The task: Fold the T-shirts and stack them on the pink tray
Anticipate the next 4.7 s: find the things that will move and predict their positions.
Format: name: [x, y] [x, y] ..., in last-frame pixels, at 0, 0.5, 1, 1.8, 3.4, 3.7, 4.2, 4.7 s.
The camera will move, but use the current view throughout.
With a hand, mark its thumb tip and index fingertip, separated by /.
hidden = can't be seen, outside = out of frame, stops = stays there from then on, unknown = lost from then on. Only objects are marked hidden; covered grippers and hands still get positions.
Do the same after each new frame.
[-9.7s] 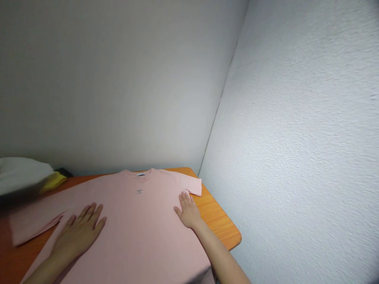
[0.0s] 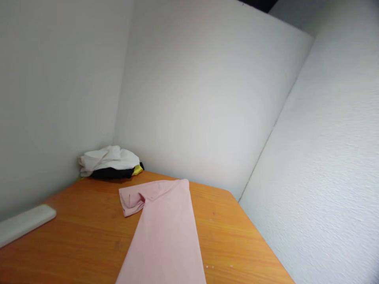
pink T-shirt: [161, 239] [166, 218] [161, 208] [160, 214] [157, 234] [157, 234] [157, 234] [167, 195]

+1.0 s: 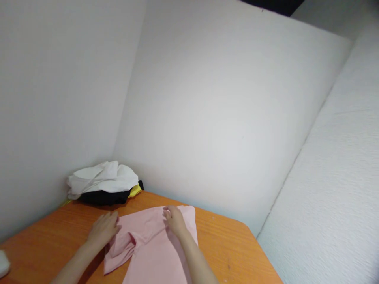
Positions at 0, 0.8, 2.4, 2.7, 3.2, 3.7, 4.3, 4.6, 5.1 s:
pink T-shirt: [157, 256] [155, 265] hidden hidden hidden outside [160, 266] [167, 264] [199, 254]
left hand: [117, 225]/[117, 224] [119, 217]/[118, 220] unknown
right hand: [167, 212]/[164, 211] [160, 209]/[159, 208] unknown

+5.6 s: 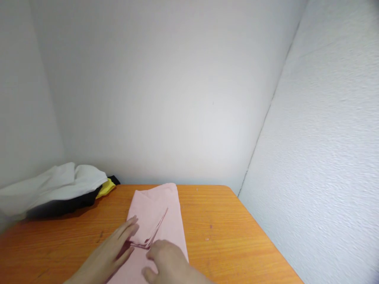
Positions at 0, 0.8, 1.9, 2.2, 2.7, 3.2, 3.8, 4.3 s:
pink T-shirt: [159, 235] [157, 238] [154, 247] outside stops
left hand: [131, 247]/[138, 224] [119, 248]/[135, 235] [113, 244]/[133, 229] [110, 245]/[134, 228] [115, 238]/[135, 224] [121, 236]/[135, 225] outside outside
right hand: [144, 272]/[146, 258] [164, 208]/[164, 203] [157, 190]/[159, 188] [160, 196]/[165, 189] [157, 197]/[162, 186] outside/[151, 261] outside outside

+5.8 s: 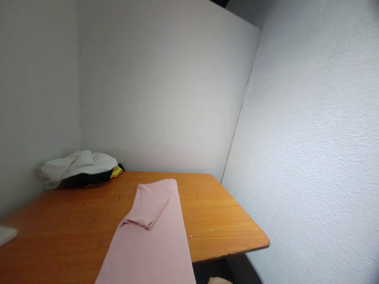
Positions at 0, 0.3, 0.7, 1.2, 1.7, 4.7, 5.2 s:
pink T-shirt: hidden [156, 218] [153, 211] [154, 215] stops

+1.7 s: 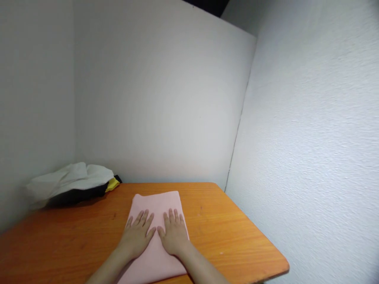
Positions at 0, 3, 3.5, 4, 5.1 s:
white T-shirt with small emblem: [70, 180] [72, 174] [72, 168] [115, 178] [130, 191]
left hand: [156, 230]/[156, 213] [84, 179]/[91, 179] [89, 132]/[86, 135] [133, 136]/[132, 143] unknown

